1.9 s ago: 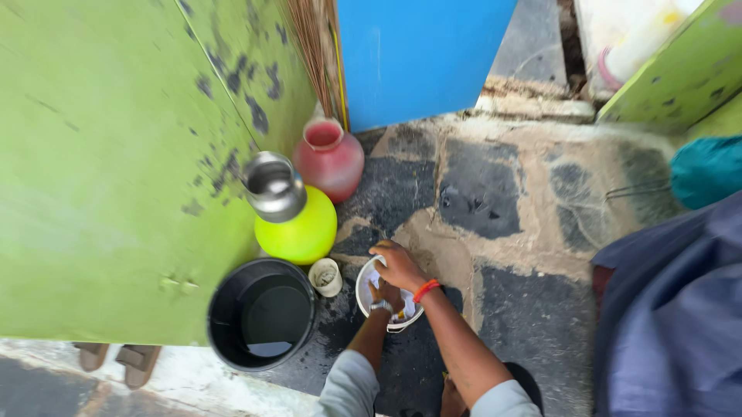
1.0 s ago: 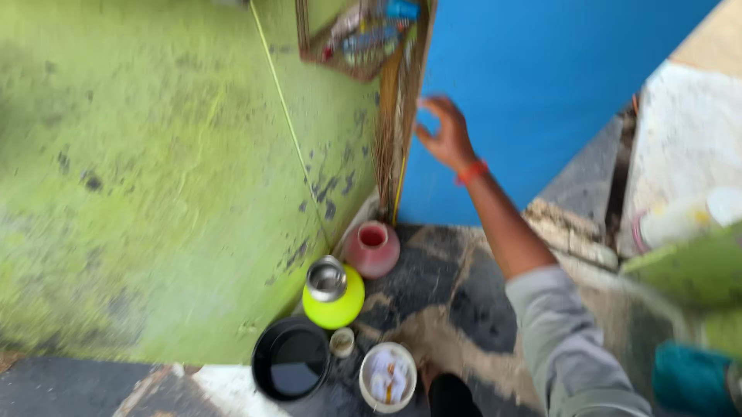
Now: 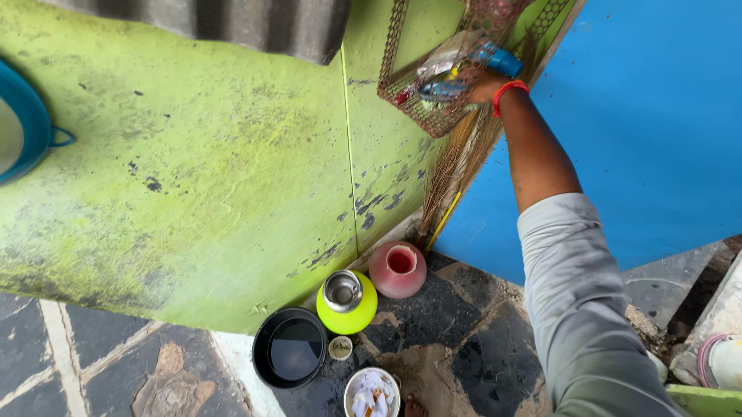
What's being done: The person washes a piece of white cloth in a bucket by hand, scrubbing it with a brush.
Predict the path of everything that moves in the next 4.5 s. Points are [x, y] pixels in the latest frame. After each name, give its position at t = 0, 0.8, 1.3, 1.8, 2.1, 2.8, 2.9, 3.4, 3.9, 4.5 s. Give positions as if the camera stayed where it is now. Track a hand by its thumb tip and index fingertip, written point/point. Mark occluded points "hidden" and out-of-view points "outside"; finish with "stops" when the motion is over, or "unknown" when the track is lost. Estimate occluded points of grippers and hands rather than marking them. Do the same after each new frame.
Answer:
white cloth with orange border: [372, 396] [372, 396] [372, 396] [372, 396] [372, 396] [400, 274] [400, 271] [403, 282] [404, 274] [403, 285]
small white bucket: [372, 395] [372, 395] [372, 395] [377, 248] [391, 237] [399, 264] stops
blue soap bar: [501, 60] [480, 213] [467, 263] [457, 270] [459, 267] [456, 283] [455, 285] [451, 299] [475, 297] [425, 283]
scrub brush with green bristles: [444, 88] [472, 194] [464, 249] [455, 256] [458, 252] [455, 264] [455, 266] [453, 278] [464, 289] [464, 289]
left hand: [349, 380]/[341, 357] [344, 362]/[339, 345] [388, 315]/[389, 291] [397, 273]/[395, 271] [408, 270]/[411, 267] [397, 255]/[390, 240] [398, 256]/[392, 245] [401, 252]/[400, 240] [410, 278]/[409, 240] [393, 238]/[389, 237]
right hand: [455, 108]/[461, 77] [459, 203]/[491, 176] [448, 261]/[482, 253] [442, 265]/[475, 262] [444, 264]/[477, 258] [448, 272]/[462, 262] [447, 273]/[462, 262] [448, 288]/[457, 269] [468, 259]/[472, 259] [412, 229]/[416, 217]

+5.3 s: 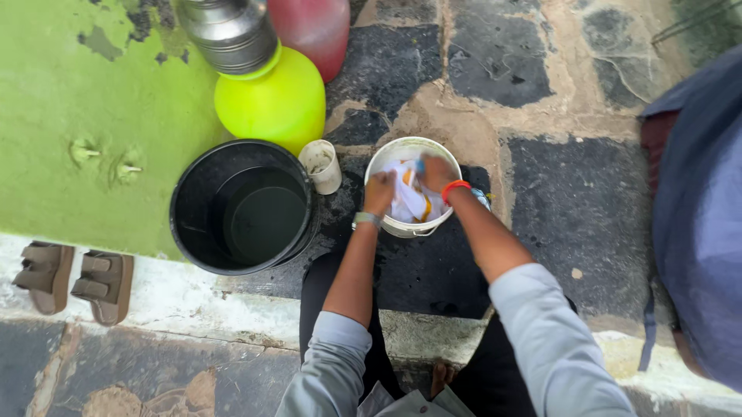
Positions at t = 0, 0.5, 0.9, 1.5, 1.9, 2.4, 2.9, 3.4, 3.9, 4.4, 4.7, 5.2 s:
white cloth with orange border: [407, 193] [417, 160] [398, 151] [402, 163] [395, 140] [389, 154] [386, 162] [390, 156] [382, 148] [391, 126] [387, 123] [401, 120]
blue soap bar: [420, 167] [429, 170] [428, 162] [419, 173] [410, 162] [411, 180] [398, 190] [431, 161] [429, 157] [409, 164] [410, 169] [418, 156]
left hand: [395, 172]/[393, 183] [408, 151]/[408, 151] [383, 135]/[389, 136] [397, 154]/[411, 149] [374, 149]/[414, 138] [394, 151]/[403, 147] [382, 153]/[401, 144] [396, 142]/[419, 140] [390, 130]/[409, 130] [387, 132]/[414, 124] [367, 131]/[413, 123] [369, 130]/[420, 125]
right hand: [416, 183]/[423, 163] [410, 177]/[426, 158] [415, 173]/[419, 150] [421, 167]/[416, 159] [410, 173]/[418, 147] [412, 189]/[410, 166] [398, 204]/[397, 173] [423, 173]/[427, 148] [421, 165]/[429, 141] [411, 177]/[412, 159] [412, 183]/[412, 165] [418, 172]/[418, 157]

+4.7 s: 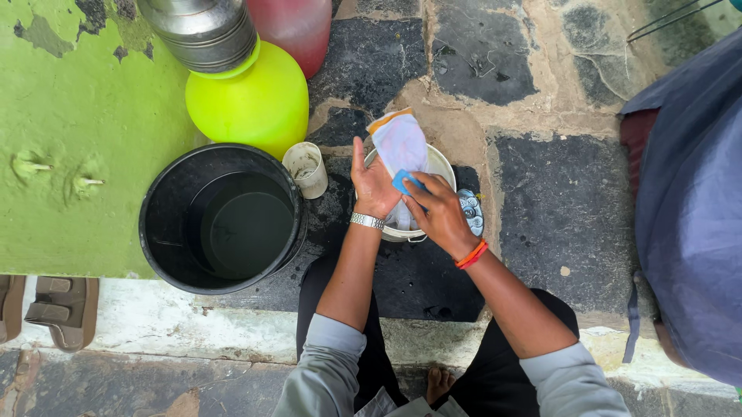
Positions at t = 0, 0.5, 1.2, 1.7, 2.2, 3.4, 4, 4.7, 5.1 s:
white cloth with orange border: [399, 146] [415, 141] [408, 143] [401, 149] [402, 176] [403, 159] [373, 162] [393, 153] [399, 154]
blue soap bar: [405, 182] [412, 168] [413, 172] [411, 191] [430, 171] [464, 159] [428, 199] [401, 212] [438, 150]
left hand: [358, 141]/[405, 133] [360, 140]/[413, 136] [389, 140]/[408, 133] [382, 136]/[406, 128] [394, 142]/[400, 146] [378, 115]/[376, 97] [382, 138]/[359, 112] [396, 150]/[404, 138] [387, 147]/[408, 139]
right hand: [406, 195]/[407, 178] [413, 185]/[412, 169] [413, 191]/[412, 174] [410, 203]/[409, 185] [430, 187]/[432, 170] [447, 153]/[451, 153] [411, 190]/[419, 186] [387, 215]/[392, 206] [427, 161]/[423, 155]

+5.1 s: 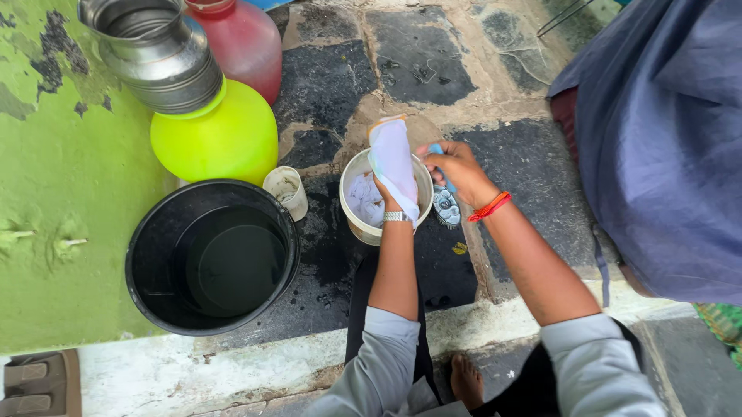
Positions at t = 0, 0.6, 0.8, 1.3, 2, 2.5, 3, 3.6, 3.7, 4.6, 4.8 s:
white cloth with orange border: [393, 166] [373, 160] [368, 168] [380, 173] [376, 161] [379, 182] [379, 179] [384, 156] [382, 166] [388, 175] [392, 178]
blue soap bar: [436, 152] [407, 202] [394, 219] [426, 158] [385, 181] [496, 216] [480, 237] [490, 240] stops
left hand: [381, 159]/[401, 151] [375, 161]/[384, 149] [380, 165]/[393, 154] [375, 167]/[389, 157] [367, 169]/[386, 157] [360, 170]/[378, 160] [359, 170]/[375, 158] [379, 167]/[392, 153] stops
right hand: [423, 166]/[418, 161] [405, 205]/[401, 194] [397, 221]/[391, 211] [415, 164]/[417, 150] [389, 196]/[392, 171] [489, 216]/[500, 212] [476, 242]/[487, 236] [384, 200]/[377, 174] [388, 200]/[379, 179] [440, 224]/[459, 201] [440, 222]/[461, 197]

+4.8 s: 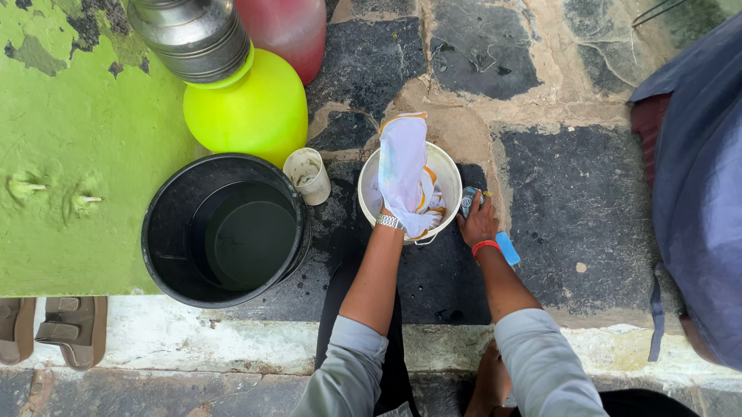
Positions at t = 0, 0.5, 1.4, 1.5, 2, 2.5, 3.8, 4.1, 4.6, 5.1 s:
white cloth with orange border: [405, 171] [406, 170] [395, 185] [409, 193] [409, 171] [413, 173] [410, 146] [402, 142] [406, 137] [414, 129]
scrub brush with green bristles: [472, 203] [469, 184] [412, 152] [416, 135] [457, 155] [466, 201] [448, 219] [421, 235] [428, 216] [410, 196]
left hand: [385, 159]/[405, 147] [389, 155]/[410, 145] [409, 158]/[432, 148] [412, 157]/[434, 148] [384, 147]/[412, 136] [395, 137]/[411, 130] [398, 133]/[405, 115] [384, 132]/[399, 124] [383, 133]/[402, 115] [396, 136]/[419, 125]
right hand: [457, 217]/[482, 191] [479, 177]/[474, 161] [396, 168]/[418, 134] [403, 151]/[426, 118] [458, 156]/[476, 127] [486, 192]/[467, 183] [465, 220]/[435, 198] [428, 248]/[422, 202] [427, 250]/[422, 194] [402, 204]/[416, 166]

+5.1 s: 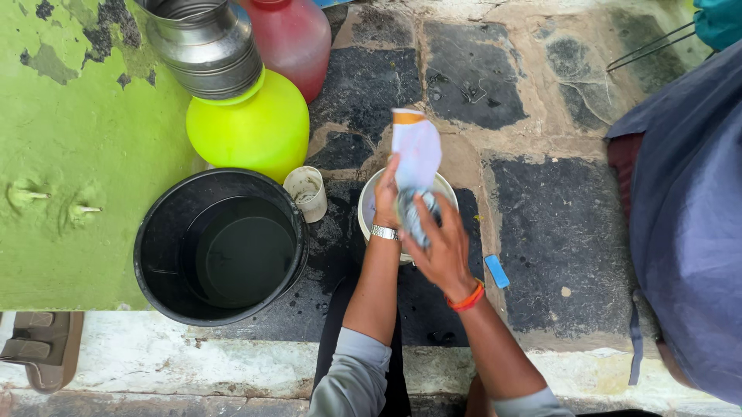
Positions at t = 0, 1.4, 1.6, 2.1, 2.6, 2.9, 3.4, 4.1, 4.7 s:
white cloth with orange border: [415, 153] [427, 160] [427, 207] [435, 200] [441, 185] [416, 196] [419, 194] [427, 199] [410, 204]
scrub brush with green bristles: [417, 217] [435, 192] [446, 159] [456, 152] [486, 178] [474, 211] [446, 244] [429, 263] [436, 287]
left hand: [398, 158]/[419, 149] [384, 167]/[429, 156] [393, 170]/[436, 160] [420, 179]/[437, 155] [437, 186]/[441, 162] [408, 180]/[410, 162] [406, 178]/[411, 177] [419, 175]/[431, 182] [393, 163]/[400, 159]
right hand: [405, 223]/[421, 188] [424, 199]/[441, 163] [427, 181]/[446, 146] [450, 162]/[472, 132] [471, 182]/[499, 149] [473, 208]/[479, 187] [462, 235]/[437, 226] [438, 261]/[418, 247] [438, 293]/[415, 267]

